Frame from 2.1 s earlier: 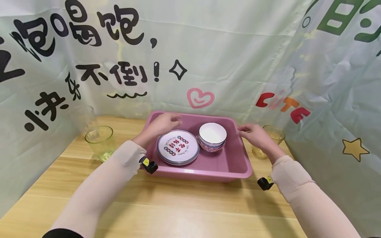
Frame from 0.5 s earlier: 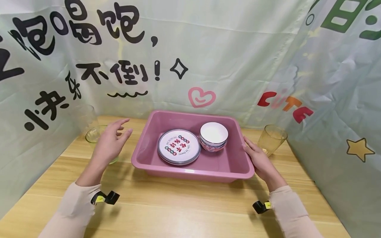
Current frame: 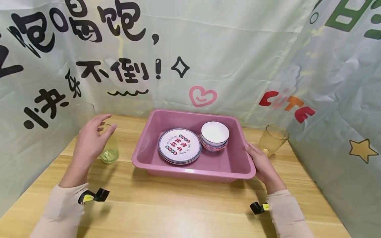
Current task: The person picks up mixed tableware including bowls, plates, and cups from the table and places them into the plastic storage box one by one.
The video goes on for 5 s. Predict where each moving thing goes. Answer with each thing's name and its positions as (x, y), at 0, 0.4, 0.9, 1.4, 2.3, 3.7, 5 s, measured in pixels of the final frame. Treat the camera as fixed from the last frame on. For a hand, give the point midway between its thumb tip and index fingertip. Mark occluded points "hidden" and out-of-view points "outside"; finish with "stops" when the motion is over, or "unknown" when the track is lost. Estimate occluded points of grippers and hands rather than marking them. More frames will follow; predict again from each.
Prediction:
green tinted glass: (106, 145) (106, 145) (106, 145) (105, 143) (105, 141) (118, 119) (160, 111)
left hand: (114, 119) (104, 119) (97, 126) (99, 132) (102, 131) (115, 108) (160, 99)

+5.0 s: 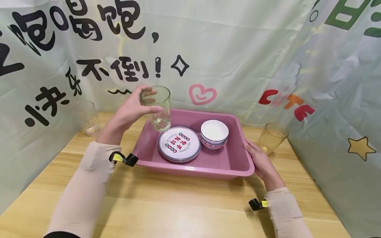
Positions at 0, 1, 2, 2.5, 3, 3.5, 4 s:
green tinted glass: (158, 108) (186, 118) (208, 133) (211, 137) (210, 146) (210, 149) (210, 150)
left hand: (159, 98) (191, 108) (215, 125) (218, 129) (217, 138) (215, 144) (214, 143)
right hand: (248, 141) (253, 130) (221, 124) (222, 128) (221, 137) (220, 144) (221, 143)

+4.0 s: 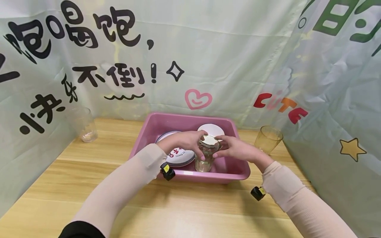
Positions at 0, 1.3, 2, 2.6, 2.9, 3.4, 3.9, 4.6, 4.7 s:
left hand: (210, 146) (185, 137) (159, 129) (139, 127) (131, 126) (116, 126) (95, 127) (78, 126) (78, 125)
right hand: (217, 147) (233, 141) (245, 144) stops

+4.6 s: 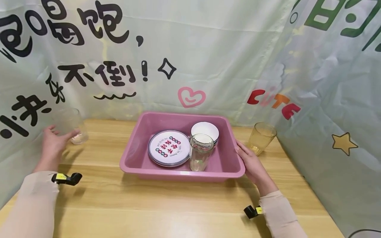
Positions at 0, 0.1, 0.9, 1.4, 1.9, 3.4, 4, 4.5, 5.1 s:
clear colorless glass: (73, 126) (73, 126) (72, 126) (78, 127) (82, 127) (105, 112) (118, 110) (131, 109) (151, 109)
left hand: (66, 127) (65, 126) (68, 121) (72, 122) (78, 121) (102, 105) (117, 102) (133, 102) (153, 103)
right hand: (238, 144) (238, 144) (238, 144) (239, 144) (238, 144) (239, 146) (243, 140) (237, 128) (222, 117)

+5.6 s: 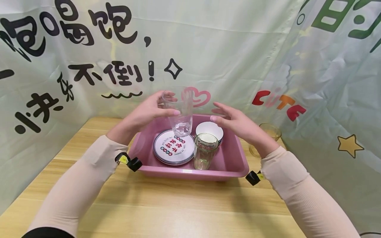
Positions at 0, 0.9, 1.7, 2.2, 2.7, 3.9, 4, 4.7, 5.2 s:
clear colorless glass: (180, 112) (201, 114) (207, 121) (207, 128) (206, 132) (205, 141) stops
left hand: (180, 103) (204, 103) (210, 110) (210, 119) (209, 126) (208, 135) (208, 135) (204, 133) (192, 132)
right hand: (215, 110) (212, 101) (217, 108) (217, 118) (215, 125) (215, 136) stops

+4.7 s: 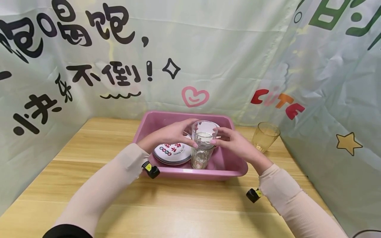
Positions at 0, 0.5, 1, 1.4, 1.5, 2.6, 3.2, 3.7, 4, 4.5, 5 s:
left hand: (202, 132) (190, 132) (174, 129) (156, 126) (155, 126) (141, 132) (143, 138) (141, 133) stops
right hand: (215, 137) (216, 137) (219, 137) (227, 137) (228, 137) (252, 139) (262, 139) (269, 139) (276, 138) (284, 137) (279, 139)

